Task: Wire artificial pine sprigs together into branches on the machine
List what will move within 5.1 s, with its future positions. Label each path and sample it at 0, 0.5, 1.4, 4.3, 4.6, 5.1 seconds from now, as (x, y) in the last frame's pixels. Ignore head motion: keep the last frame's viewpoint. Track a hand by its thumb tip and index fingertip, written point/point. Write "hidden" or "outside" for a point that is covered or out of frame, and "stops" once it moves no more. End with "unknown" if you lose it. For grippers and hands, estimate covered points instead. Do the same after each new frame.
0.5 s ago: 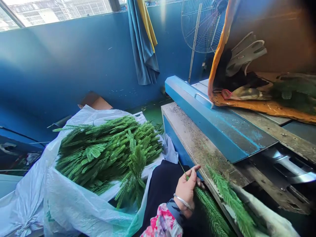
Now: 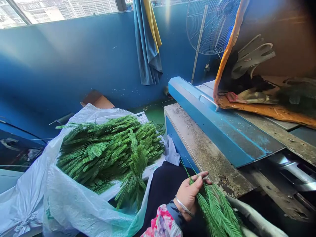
small bundle of long pine sprigs: (217, 211) (218, 211) (238, 220) hidden hidden hidden
bunch of fanned pine sprigs: (134, 176) (134, 176) (134, 176) (131, 181) (146, 197) (163, 227)
left hand: (203, 178)/(207, 174) (209, 180)/(209, 170) (223, 179)/(218, 173) (130, 176)/(130, 172) (145, 191)/(150, 186) (165, 230)/(169, 220)

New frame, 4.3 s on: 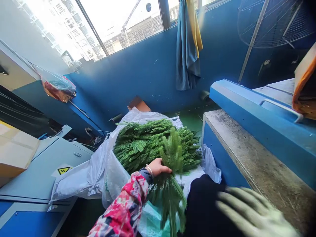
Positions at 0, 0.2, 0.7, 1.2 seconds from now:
bunch of fanned pine sprigs: (170, 178) (189, 199) outside outside
left hand: (172, 172)/(171, 168) (193, 191)/(196, 188) outside/(221, 234) outside
right hand: (223, 208)/(208, 198) (209, 195)/(196, 189) outside/(242, 234) unknown

